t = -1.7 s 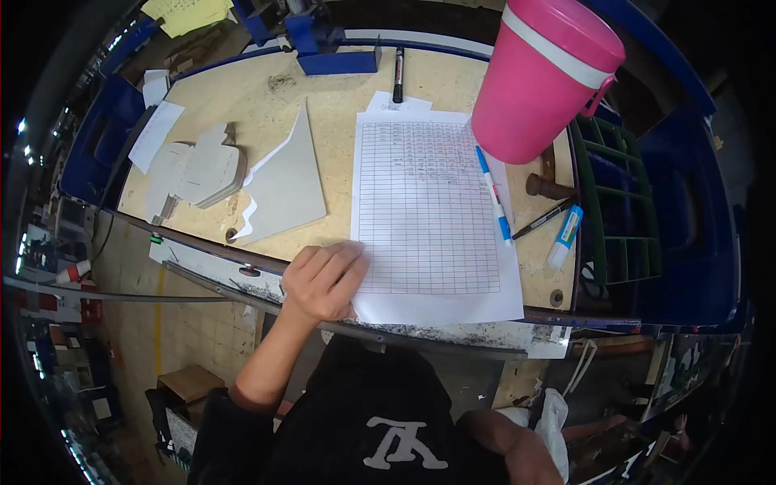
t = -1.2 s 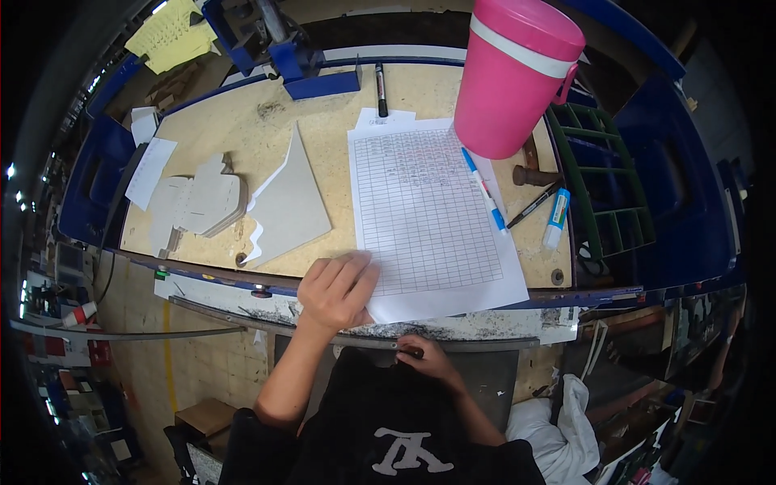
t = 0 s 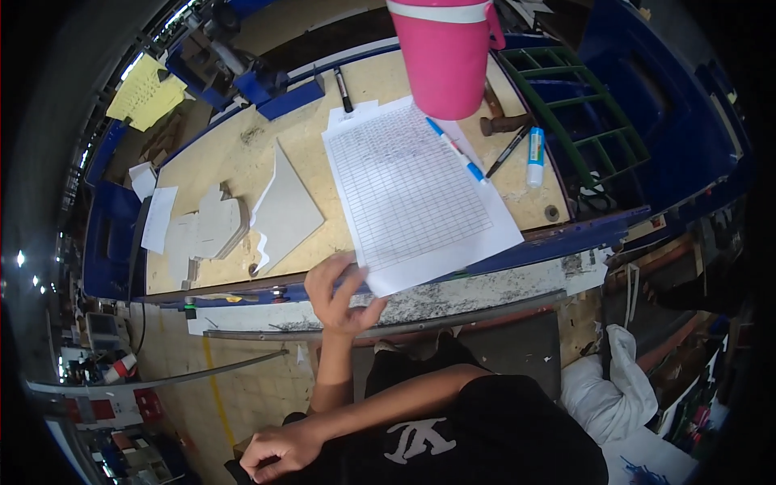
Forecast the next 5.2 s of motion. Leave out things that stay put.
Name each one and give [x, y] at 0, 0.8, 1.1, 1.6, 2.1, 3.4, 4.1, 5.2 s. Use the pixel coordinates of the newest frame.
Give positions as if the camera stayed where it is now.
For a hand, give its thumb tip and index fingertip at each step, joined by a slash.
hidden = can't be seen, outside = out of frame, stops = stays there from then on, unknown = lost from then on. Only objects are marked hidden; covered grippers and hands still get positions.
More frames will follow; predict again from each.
red and green cutting die: hidden hidden hidden [205, 325] [205, 325] [228, 327] [228, 327] [232, 306]
sliding press tray with handle bar: [400, 306] [336, 296] [329, 303] [320, 325] [324, 341] [304, 342] [304, 342] [274, 334]
left hand: [385, 285]/[364, 268] [299, 336]/[290, 326] [304, 341]/[294, 331] [301, 378]/[297, 370] [279, 390]/[265, 378] [255, 351]/[227, 324] [252, 352]/[223, 326] [259, 383]/[255, 372]
right hand: outside/[263, 478] [333, 340]/[333, 323] [338, 342]/[342, 332] [349, 380]/[346, 370] [363, 404]/[354, 393] [295, 332]/[298, 327] [285, 336]/[290, 332] [250, 336]/[253, 335]

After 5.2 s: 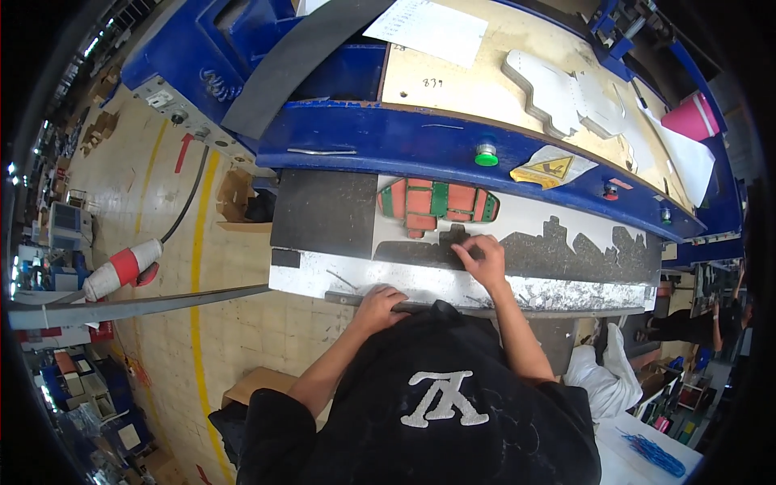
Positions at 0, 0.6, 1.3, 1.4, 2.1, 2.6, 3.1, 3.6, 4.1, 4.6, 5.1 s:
red and green cutting die: [439, 200] [439, 200] [439, 200] [439, 200] [439, 200] [435, 234] [554, 257] [511, 261] [507, 272] [507, 272] [509, 260]
sliding press tray with handle bar: [467, 249] [469, 216] [462, 200] [461, 198] [469, 271] stops
die-cut cardboard box blank: hidden hidden hidden hidden hidden hidden [436, 242] [430, 245] [442, 243] [375, 294] [327, 238]
left hand: [410, 314]/[408, 299] [419, 263]/[414, 251] [421, 256]/[416, 241] [422, 258]/[416, 243] [385, 230]/[378, 229] [395, 254]/[381, 259] [399, 250]/[376, 230] [387, 232]/[391, 247] [375, 230]/[369, 233] [336, 320]/[341, 296] [358, 269]/[342, 249]
right hand: [458, 244]/[470, 243] [453, 251]/[461, 239] [460, 262]/[469, 247] [461, 261]/[469, 248] [429, 248]/[435, 236] [411, 261]/[400, 219] [584, 254]/[603, 228] [458, 292]/[455, 251] [461, 274]/[449, 259] [440, 325]/[466, 294] [493, 263]/[514, 237]

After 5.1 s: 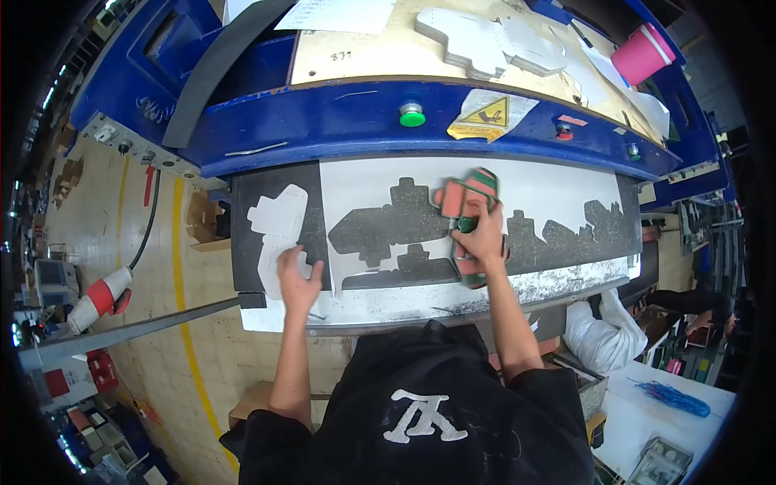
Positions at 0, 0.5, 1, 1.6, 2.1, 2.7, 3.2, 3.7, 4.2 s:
red and green cutting die: [470, 226] [478, 203] [488, 192] stops
left hand: [317, 263]/[298, 246] [464, 258]/[418, 216] [458, 241]/[420, 197] [456, 236]/[423, 194] [449, 237]/[418, 197] [455, 236]/[423, 197] stops
right hand: [457, 233]/[473, 202] [492, 223]/[504, 197] [507, 214]/[516, 200] [511, 212]/[520, 200] stops

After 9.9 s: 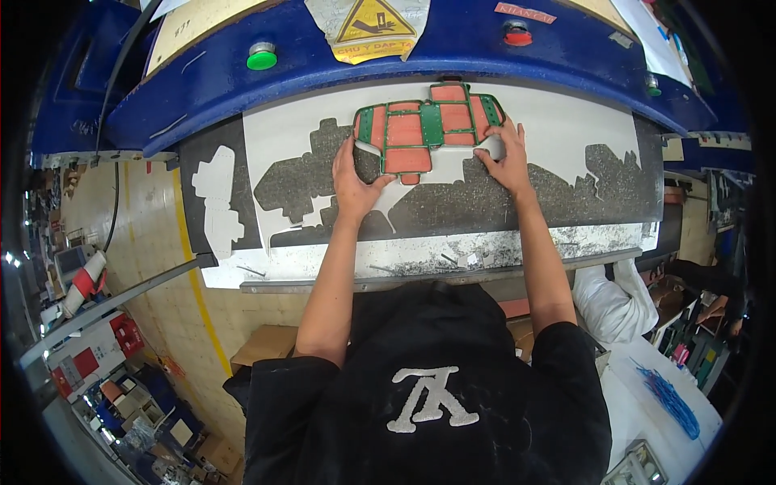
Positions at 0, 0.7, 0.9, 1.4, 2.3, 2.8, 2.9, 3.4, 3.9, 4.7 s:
red and green cutting die: [432, 125] [434, 127] [434, 126] [427, 124] hidden hidden hidden hidden [434, 140] [532, 170]
sliding press tray with handle bar: [424, 188] [424, 188] [424, 188] [424, 188] [429, 193] [418, 180] [393, 172] [371, 176] [414, 199] [414, 199]
large grey cardboard sheet: [452, 165] [452, 165] [452, 165] [452, 165] [452, 165] [452, 165] [452, 165] [452, 165] [452, 165] [439, 112]
left hand: [393, 177]/[350, 136] [402, 179]/[358, 137] [404, 180]/[351, 138] [363, 166]/[338, 141] [370, 252]/[357, 244] [383, 265]/[372, 254] [383, 258]/[368, 247] [383, 259]/[371, 250] [398, 200]/[382, 205] [404, 204]/[367, 189]
right hand: [477, 150]/[488, 132] [494, 152]/[502, 137] [499, 154]/[507, 139] [496, 178]/[515, 150] [458, 275]/[460, 260] [459, 257]/[462, 244] [461, 249]/[466, 236] [459, 256]/[460, 244] [385, 180]/[385, 130] [535, 186]/[561, 127]

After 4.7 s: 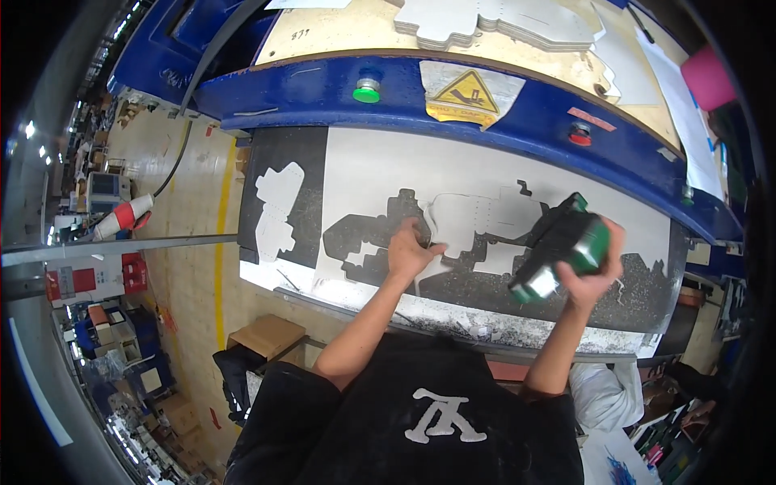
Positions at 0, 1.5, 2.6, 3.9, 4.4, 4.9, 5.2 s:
red and green cutting die: [560, 249] [579, 261] [579, 261] [579, 261] [581, 258] [601, 226] [603, 230]
die-cut cardboard box blank: [483, 221] [483, 225] [276, 207] stops
left hand: [445, 247]/[416, 224] [438, 214]/[420, 190] [271, 238]/[263, 232] [292, 222]/[256, 187] [343, 227]/[314, 196] [524, 285]/[526, 255] [556, 263]/[551, 222]
right hand: [558, 263]/[594, 218] [470, 227]/[472, 235] [456, 328]/[469, 316] [454, 359]/[470, 352] [541, 283]/[574, 275] [603, 271]/[610, 248] [605, 269]/[621, 257]

